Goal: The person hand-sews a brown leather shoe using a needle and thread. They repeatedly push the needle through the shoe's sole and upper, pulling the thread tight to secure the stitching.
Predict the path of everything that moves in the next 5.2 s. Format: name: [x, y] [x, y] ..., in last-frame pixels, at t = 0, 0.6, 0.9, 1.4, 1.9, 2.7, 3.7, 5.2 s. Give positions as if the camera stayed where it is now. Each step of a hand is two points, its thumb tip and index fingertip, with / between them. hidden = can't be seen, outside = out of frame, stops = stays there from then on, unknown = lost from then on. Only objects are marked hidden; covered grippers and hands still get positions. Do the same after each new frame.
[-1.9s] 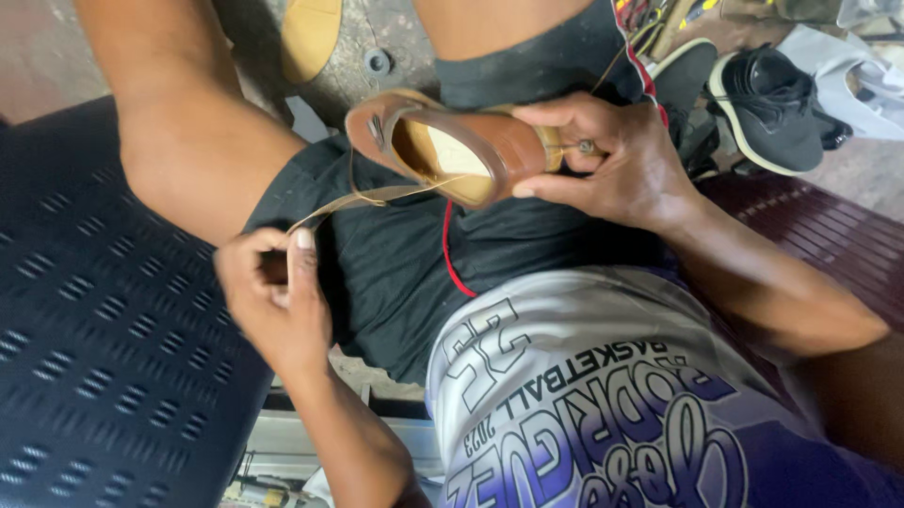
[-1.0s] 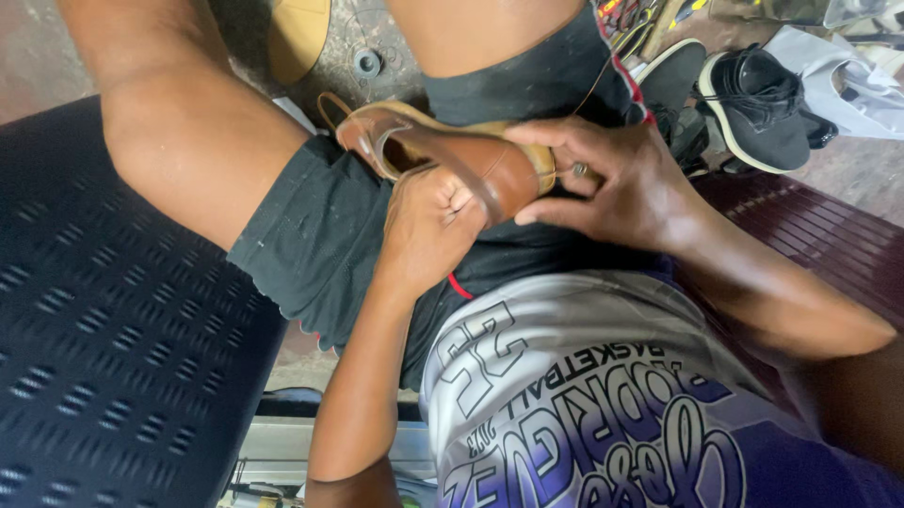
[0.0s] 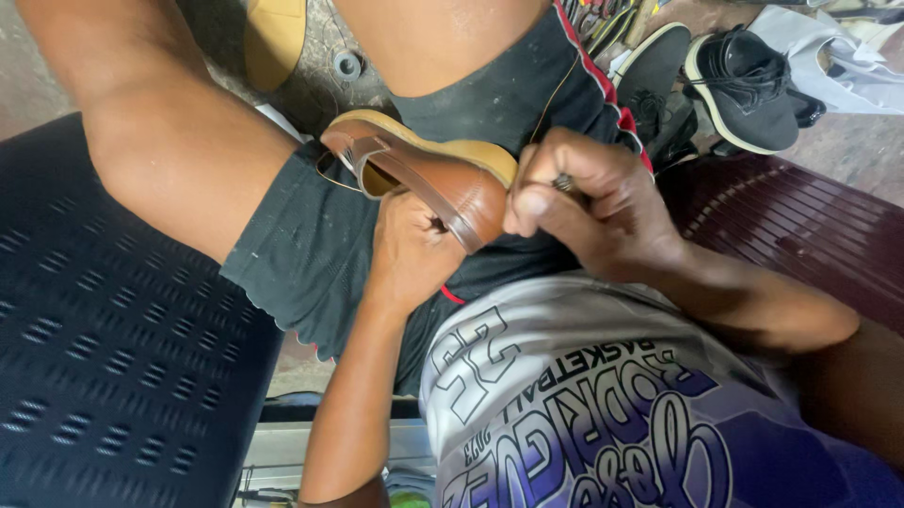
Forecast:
brown leather loafer: [427, 176] [428, 181] [434, 172] [436, 171] [432, 174] [418, 174] [445, 151] [450, 159]
stitching awl: [562, 182] [552, 190] [547, 193] [540, 199] hidden hidden [610, 154] hidden
tan waxed thread: [551, 102] [351, 181] [555, 129] [555, 129] [555, 129] [555, 129] [294, 249] [579, 84]
left hand: [488, 213]/[486, 203] [481, 215]/[473, 214] [476, 210]/[471, 203] [483, 202]/[472, 199] [478, 206]/[470, 201] [470, 202]/[465, 195] [442, 218]/[448, 197] [453, 188]/[469, 187]
right hand: [525, 200]/[540, 213] [508, 168]/[524, 177] [604, 155]/[579, 151] [579, 203]/[542, 183] [590, 244]/[544, 188] [523, 206]/[528, 203] [590, 169]/[575, 157] [560, 183]/[557, 174]

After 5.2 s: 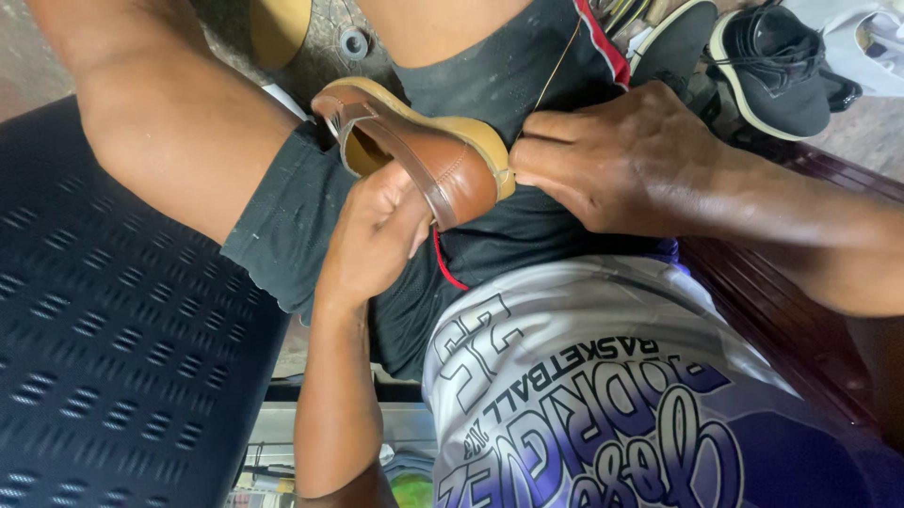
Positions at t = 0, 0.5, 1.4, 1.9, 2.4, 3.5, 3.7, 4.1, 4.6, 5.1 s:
brown leather loafer: [421, 152] [426, 150] [430, 158] [426, 159] [423, 163] [414, 164] [411, 164] [386, 166] [390, 151] [372, 166]
stitching awl: hidden [576, 131] [613, 130] [607, 128] hidden [523, 176] [553, 148] [558, 167] [531, 180] [595, 198]
tan waxed thread: [557, 68] [378, 263] [298, 216] [567, 85] [562, 79] [524, 111] [508, 163] [491, 200] [487, 194] [494, 229]
left hand: [427, 183]/[445, 181] [271, 314]/[293, 316] [463, 192]/[439, 178] [455, 206]/[449, 206] [412, 190]/[439, 184] [440, 211]/[443, 207] [428, 201]/[434, 192] [408, 244]/[392, 215] [435, 210]/[431, 187] [486, 234]/[455, 158]
right hand: [536, 175]/[532, 166] [579, 134]/[568, 124] [576, 150]/[557, 138] [575, 152]/[558, 140] [529, 191]/[525, 182] [521, 193]/[574, 162] [557, 164]/[648, 126] [526, 197]/[597, 160] [480, 237]/[477, 167] [531, 235]/[528, 217]

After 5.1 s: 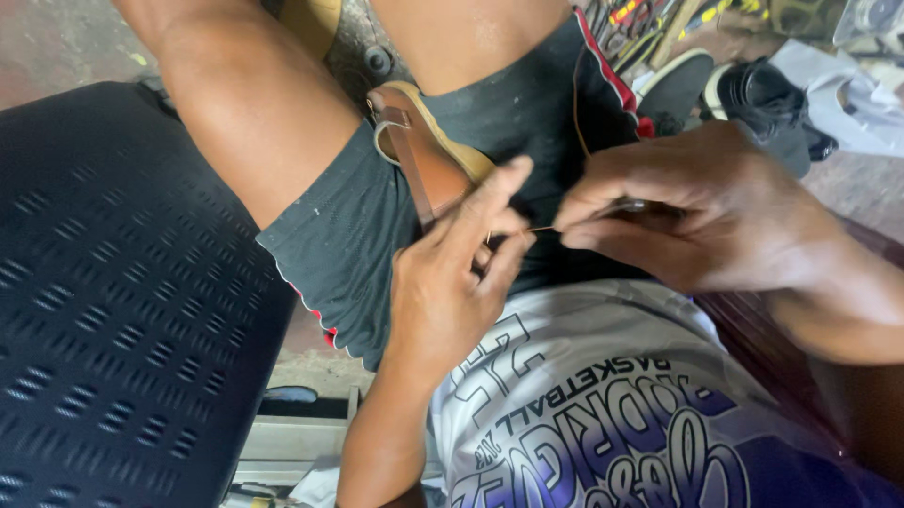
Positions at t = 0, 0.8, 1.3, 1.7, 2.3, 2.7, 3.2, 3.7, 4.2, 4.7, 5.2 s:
brown leather loafer: [424, 158] [428, 165] [451, 176] [470, 174] [459, 165] stops
stitching awl: [636, 207] [602, 197] [584, 191] [590, 189] [599, 182] [603, 186] [593, 192] stops
tan waxed thread: [537, 229] [521, 177] [531, 196] [582, 109] [365, 195] [317, 184] [349, 182] [347, 171] [369, 262] [305, 263] [311, 247]
left hand: [523, 236]/[508, 157] [538, 247]/[452, 137] [412, 216]/[413, 193] [497, 233]/[474, 219] [276, 272]/[256, 277] [493, 206]/[476, 177] [506, 213]/[505, 182] [468, 212]/[454, 196] [306, 299]/[291, 276] [507, 217]/[500, 208] [461, 211]/[435, 234]
right hand: [569, 239]/[568, 221] [620, 161]/[602, 139] [533, 236]/[523, 157] [534, 245]/[529, 160] [536, 226]/[537, 147] [540, 232]/[540, 150] [534, 238]/[531, 159] [530, 239]/[529, 157] [537, 234]/[536, 152] stops

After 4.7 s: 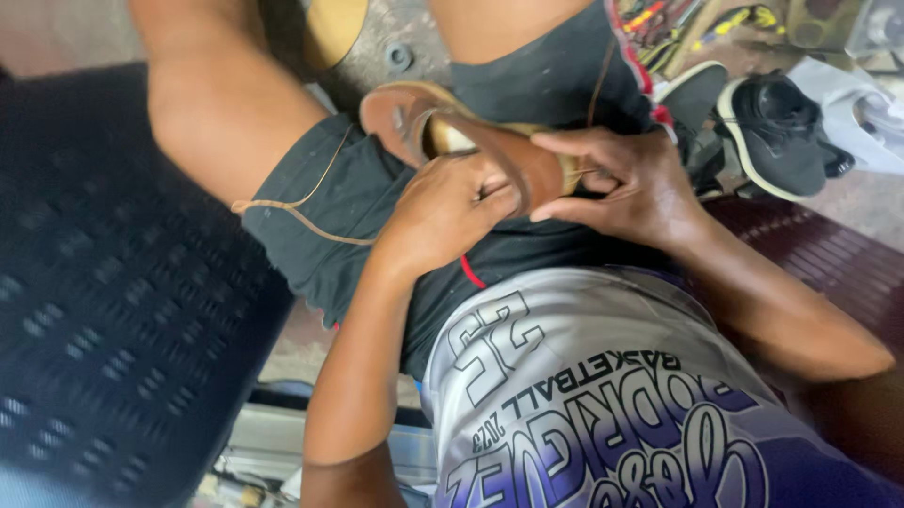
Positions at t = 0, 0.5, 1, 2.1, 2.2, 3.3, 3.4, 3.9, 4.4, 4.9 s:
brown leather loafer: [469, 145] [469, 144] [465, 138] [463, 140] [465, 142] [450, 135] [453, 143] [449, 136] [436, 143] [441, 145]
stitching awl: [593, 171] [599, 171] [601, 178] [602, 187] [600, 189] [555, 155] [566, 176] [627, 118] [531, 148] hidden
tan waxed thread: [314, 226] [324, 203] [293, 198] [293, 211] [328, 230] [332, 203] [329, 204] [332, 178] [322, 177] [328, 164]
left hand: [511, 189]/[504, 184] [465, 181]/[440, 205] [447, 187]/[444, 174] [388, 225]/[398, 199] [494, 207]/[497, 175] [476, 184]/[487, 165] [475, 185]/[487, 157] [491, 188]/[488, 194] [503, 187]/[493, 201] [480, 191]/[484, 185]
right hand: [536, 212]/[534, 131] [540, 211]/[539, 132] [559, 218]/[562, 147] [569, 214]/[570, 159] [565, 217]/[566, 157] [546, 205]/[542, 110] [550, 194]/[563, 151] [599, 139]/[595, 160] [490, 149]/[516, 159] [504, 132]/[527, 148]

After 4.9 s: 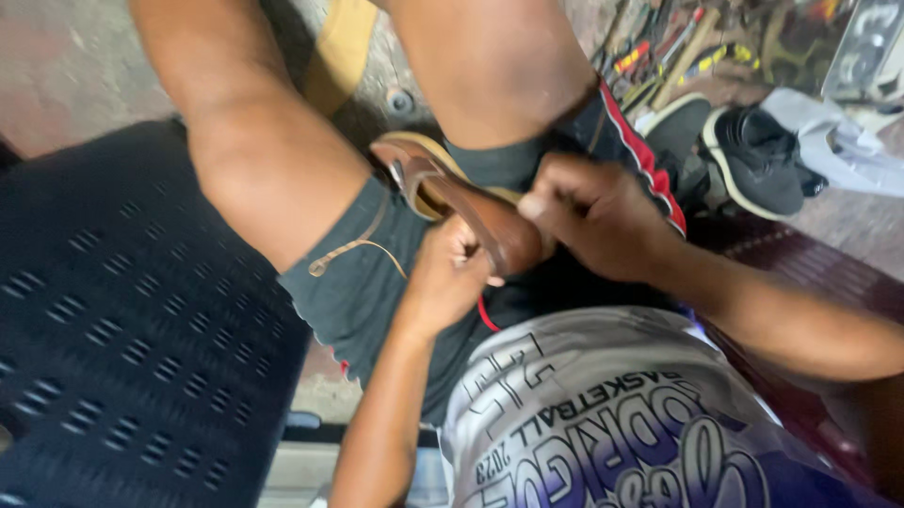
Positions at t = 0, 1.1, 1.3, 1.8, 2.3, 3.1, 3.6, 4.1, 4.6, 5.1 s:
stitching awl: hidden [579, 241] hidden hidden hidden [582, 220] [592, 215] [541, 198] [542, 220] hidden
tan waxed thread: [370, 244] [393, 237] [393, 237] [393, 237] [393, 237] [427, 284] [361, 287] [439, 208] [586, 150] [573, 153]
left hand: [501, 243]/[505, 237] [526, 255]/[508, 238] [525, 261]/[510, 242] [528, 258]/[510, 237] [528, 258]/[510, 241] [356, 300]/[369, 297] [478, 240]/[478, 230] [377, 196]/[390, 210] [462, 218]/[479, 210] [489, 233]/[496, 227]
right hand: [530, 196]/[551, 209] [618, 248]/[586, 230] [627, 258]/[586, 232] [596, 264]/[576, 244] [570, 243]/[578, 241] [567, 236]/[575, 227] [577, 227]/[580, 219] [559, 197]/[551, 203] [560, 225]/[569, 216] [554, 232]/[560, 222]

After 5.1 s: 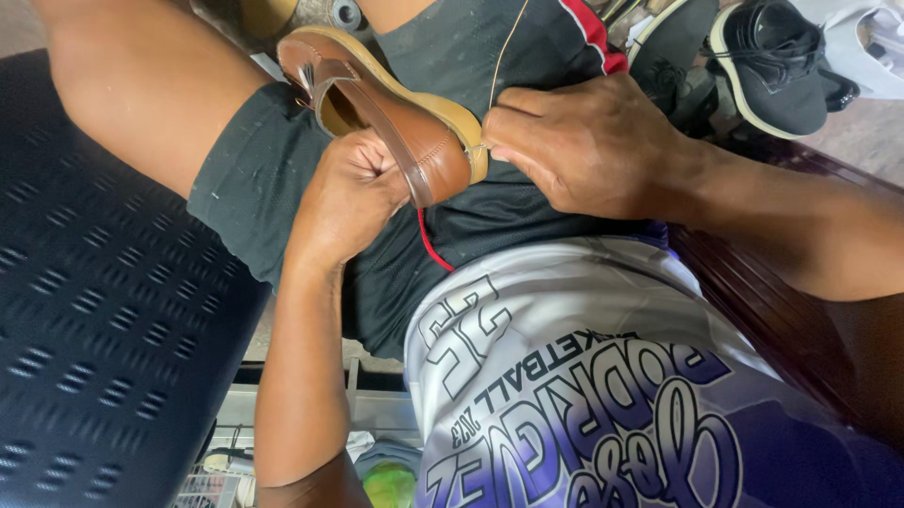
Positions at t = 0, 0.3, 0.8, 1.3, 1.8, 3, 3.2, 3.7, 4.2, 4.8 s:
brown leather loafer: [387, 116] [381, 113] [387, 106] [395, 110] [390, 117] [391, 97] [386, 98] [382, 101] [366, 102] [378, 114]
stitching awl: hidden hidden hidden [514, 131] [564, 122] [556, 116] [492, 160] [468, 171] [535, 121] [491, 96]
tan waxed thread: [504, 51] [496, 52] [495, 47] [496, 58] [487, 146] [489, 124] [481, 116] [480, 109] [458, 157] [458, 179]
left hand: [430, 165]/[438, 158] [432, 170]/[436, 162] [426, 174]/[438, 164] [433, 164]/[444, 157] [355, 174]/[356, 146] [428, 194]/[431, 138] [431, 189]/[430, 140] [436, 190]/[436, 141] [451, 179]/[443, 165] [451, 184]/[446, 177]
right hand: [494, 156]/[499, 143] [489, 156]/[503, 145] [499, 161]/[509, 144] [507, 167]/[577, 123] [543, 154]/[622, 119] [515, 167]/[528, 115] [488, 166]/[495, 152] [487, 177]/[497, 159] [493, 156]/[513, 154] [480, 141]/[491, 147]

